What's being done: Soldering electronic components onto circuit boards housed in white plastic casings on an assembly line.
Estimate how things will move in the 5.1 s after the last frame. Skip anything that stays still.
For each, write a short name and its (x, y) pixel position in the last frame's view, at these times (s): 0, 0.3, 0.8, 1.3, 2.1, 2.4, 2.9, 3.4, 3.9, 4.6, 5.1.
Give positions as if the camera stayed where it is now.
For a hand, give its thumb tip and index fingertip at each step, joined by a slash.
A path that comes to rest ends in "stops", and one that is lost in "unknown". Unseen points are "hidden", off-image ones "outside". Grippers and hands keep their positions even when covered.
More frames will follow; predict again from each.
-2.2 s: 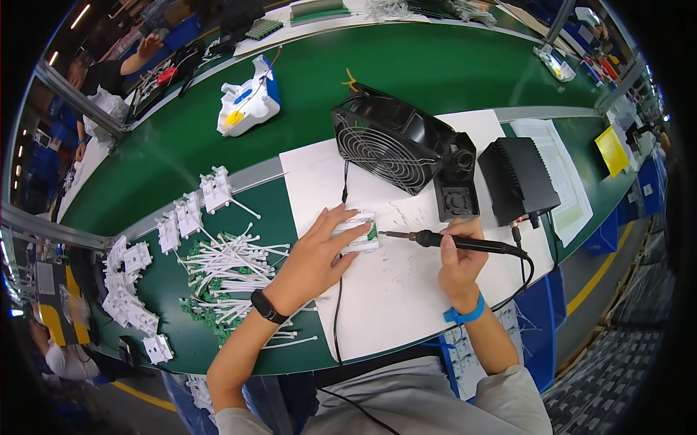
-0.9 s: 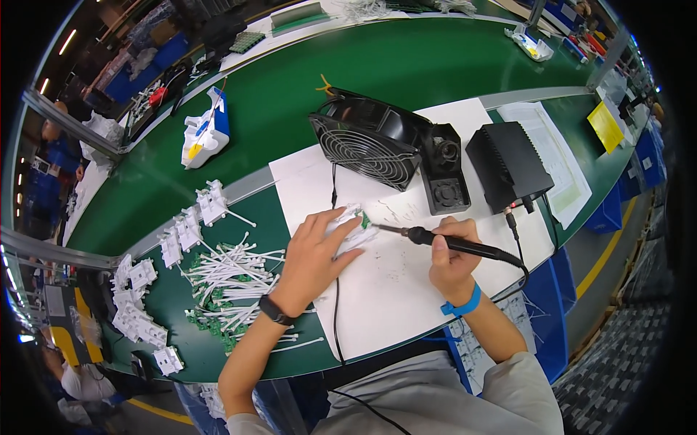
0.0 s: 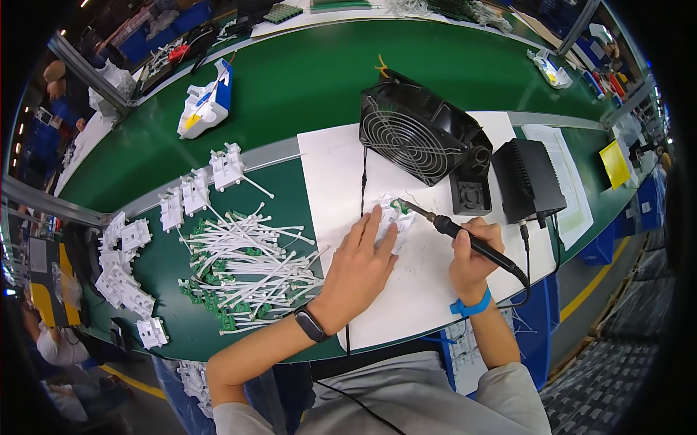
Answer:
black soldering iron: (462, 234) (457, 237) (453, 235) (453, 234) (459, 242) (465, 240) (462, 240) (470, 240) (531, 188) (493, 164) (491, 160)
white plastic casing with green circuit board: (391, 221) (392, 224) (392, 224) (392, 224) (391, 224) (393, 225) (392, 224) (394, 224) (393, 224) (394, 219) (280, 146)
left hand: (392, 256)/(393, 228) (395, 257)/(392, 229) (395, 257)/(393, 229) (395, 257)/(392, 230) (393, 257)/(392, 230) (392, 259)/(392, 231) (391, 259)/(391, 231) (392, 259)/(392, 230) (394, 257)/(392, 229) (396, 257)/(392, 227) (300, 158)/(281, 139)
right hand: (452, 230)/(463, 228) (446, 230)/(456, 232) (442, 227)/(452, 229) (444, 227)/(454, 231) (452, 236)/(462, 234) (461, 231)/(469, 234) (459, 231)/(469, 236) (469, 230)/(477, 239) (537, 174)/(535, 185) (474, 175)/(490, 162) (462, 188)/(464, 181)

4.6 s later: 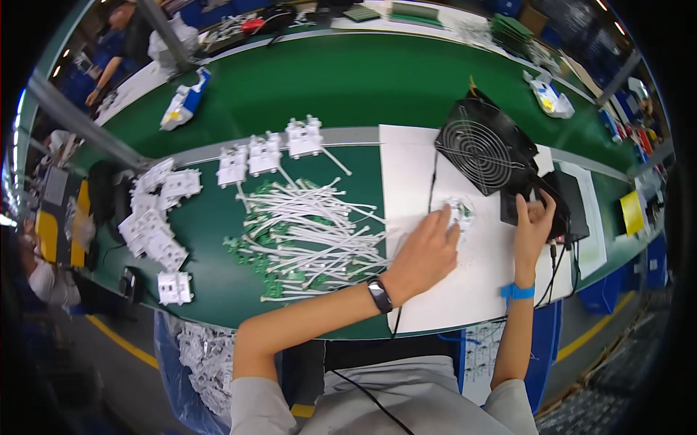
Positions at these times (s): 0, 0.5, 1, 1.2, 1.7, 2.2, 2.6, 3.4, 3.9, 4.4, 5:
white plastic casing with green circuit board: (455, 217) (370, 130) (330, 130) (345, 139) (342, 148) stops
white plastic casing: (174, 287) (174, 287) (174, 287) (174, 287) (174, 287) (180, 287) (182, 290) (247, 246) (241, 234) (236, 233) (248, 233)
small green circuit board with white cable: hidden hidden hidden hidden hidden hidden (282, 216) (320, 178) (313, 183) (303, 189) (306, 196)
left hand: (451, 252)/(453, 223) (384, 145)/(370, 124) (352, 138)/(318, 106) (364, 153)/(333, 118) (176, 229)/(141, 213) (197, 286)/(156, 267) (177, 286)/(176, 254) (228, 235)/(248, 192) (225, 227)/(244, 186) (222, 226)/(238, 188) (238, 230)/(242, 182)
right hand: (521, 194)/(535, 187) (510, 204)/(512, 198) (516, 205)/(516, 200) (522, 205)/(521, 201) (458, 263)/(455, 267) (270, 275)/(271, 266) (284, 221)/(285, 209) (336, 164)/(311, 178) (322, 171)/(301, 183) (313, 190)/(301, 189) (314, 201)/(320, 192)

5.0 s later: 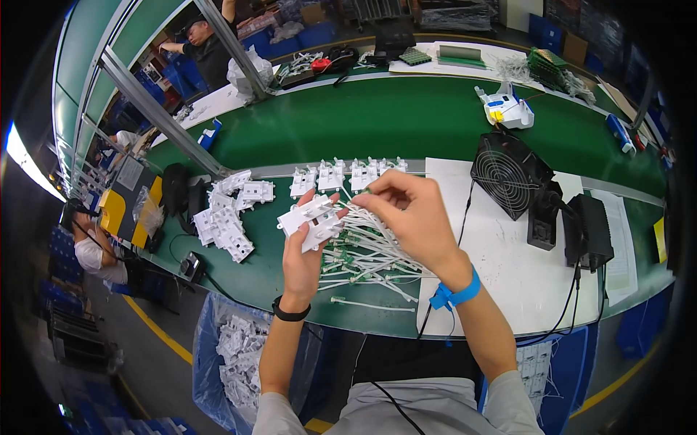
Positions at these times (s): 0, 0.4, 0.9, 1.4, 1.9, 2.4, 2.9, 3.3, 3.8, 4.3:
black soldering iron: (561, 203) (561, 203) (561, 203) (561, 203) (561, 203) (561, 203) (564, 209) (569, 211) (570, 219) (576, 220)
white plastic casing: (310, 222) (324, 232) (337, 238) (384, 262) (467, 212) (472, 231) (481, 226) (487, 228) (491, 233) (492, 236)
small green circuit board with white cable: (355, 198) (355, 207) (357, 226) (395, 251) (468, 198) (479, 222) (486, 219) (492, 222) (497, 227) (496, 228)
left hand: (303, 221)/(310, 190) (312, 229)/(324, 195) (325, 237)/(337, 202) (394, 258)/(393, 229) (463, 201)/(463, 186) (478, 223)/(470, 197) (486, 223)/(481, 207) (489, 225)/(485, 210) stops
right hand: (360, 201)/(366, 197) (359, 215)/(356, 223) (363, 220)/(368, 215) (398, 255)/(402, 241) (462, 273)/(460, 229) (539, 224)/(548, 221) (554, 202)/(561, 200) (559, 201)/(562, 201) (561, 206)/(563, 208) (566, 208)/(568, 206)

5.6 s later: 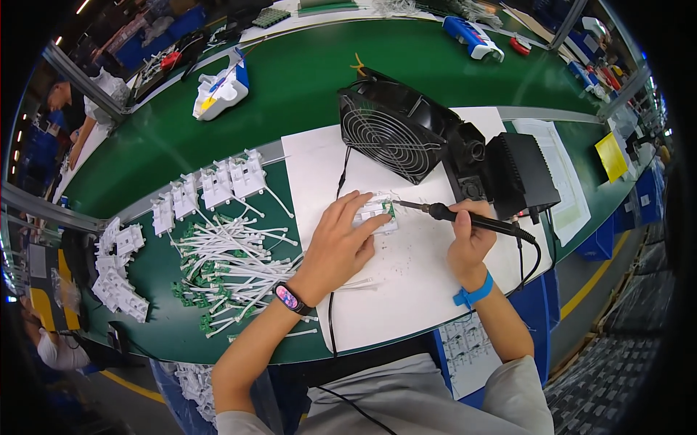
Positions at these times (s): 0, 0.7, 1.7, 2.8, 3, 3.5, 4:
black soldering iron: (460, 216) (453, 211) (451, 204) (468, 210) stops

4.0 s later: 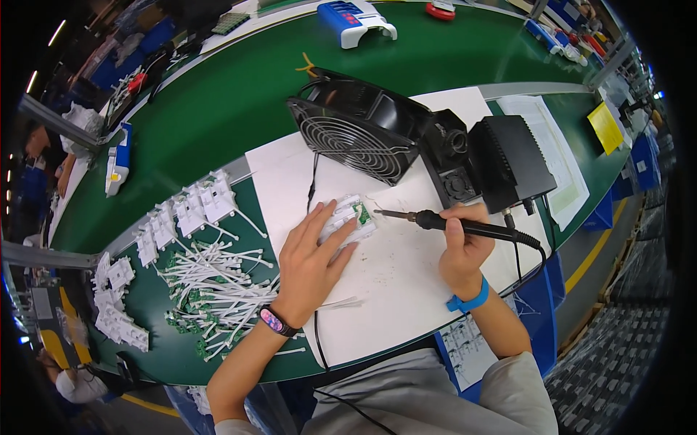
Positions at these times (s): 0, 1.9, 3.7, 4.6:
black soldering iron: (449, 224) (419, 230) (521, 177) (480, 145)
small green circuit board with white cable: (362, 213) (364, 198) (365, 198) hidden
left hand: (345, 244)/(352, 219) (366, 251)/(361, 225) (365, 252)/(360, 224) unknown
right hand: (442, 217)/(444, 212) (416, 221)/(428, 222) (524, 159)/(525, 171) (471, 135)/(472, 134)

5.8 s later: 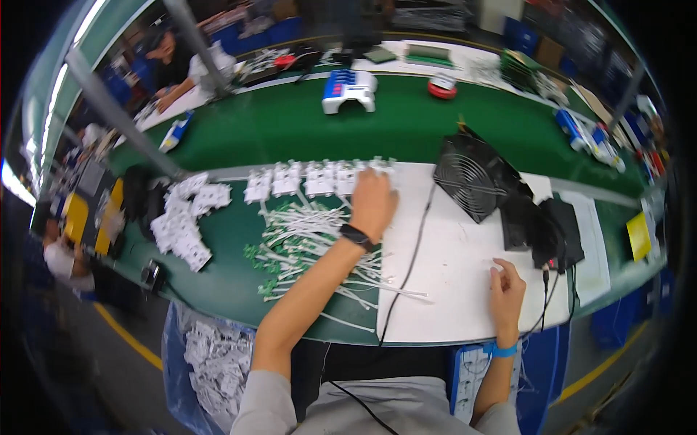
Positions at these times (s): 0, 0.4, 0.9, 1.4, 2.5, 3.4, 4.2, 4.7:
small green circuit board with white cable: (422, 193) (394, 167) stops
white plastic casing: (196, 256) (196, 256) (200, 250) (201, 250) (350, 263) (361, 283) (388, 228) (422, 240)
small green circuit board with white cable: hidden hidden (316, 276) (395, 232) (382, 254) (381, 268) (401, 219) (436, 232)
left hand: (394, 191)/(383, 181) (304, 215)/(283, 202) (216, 253)/(179, 239) (220, 260)/(180, 232) (321, 217)/(370, 238) (367, 242)/(384, 278) (397, 218)/(384, 221) (437, 237)/(432, 231)
right hand: (494, 272)/(494, 262) (464, 289)/(462, 282) (323, 295)/(316, 279) (391, 235)/(396, 221) (377, 263)/(385, 247) (387, 272)/(391, 263) (406, 260)/(404, 249) (527, 219)/(536, 216)

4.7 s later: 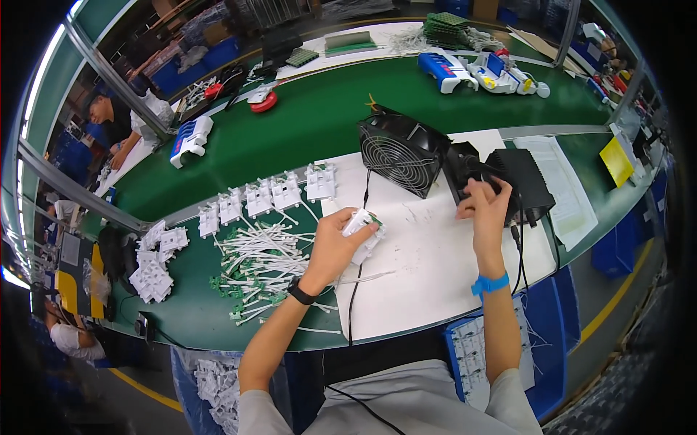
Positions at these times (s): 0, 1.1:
white plastic casing: (363, 233) (386, 235)
small green circuit board with white cable: (375, 221) (396, 224)
left hand: (375, 225)/(371, 221) (397, 227)/(393, 221)

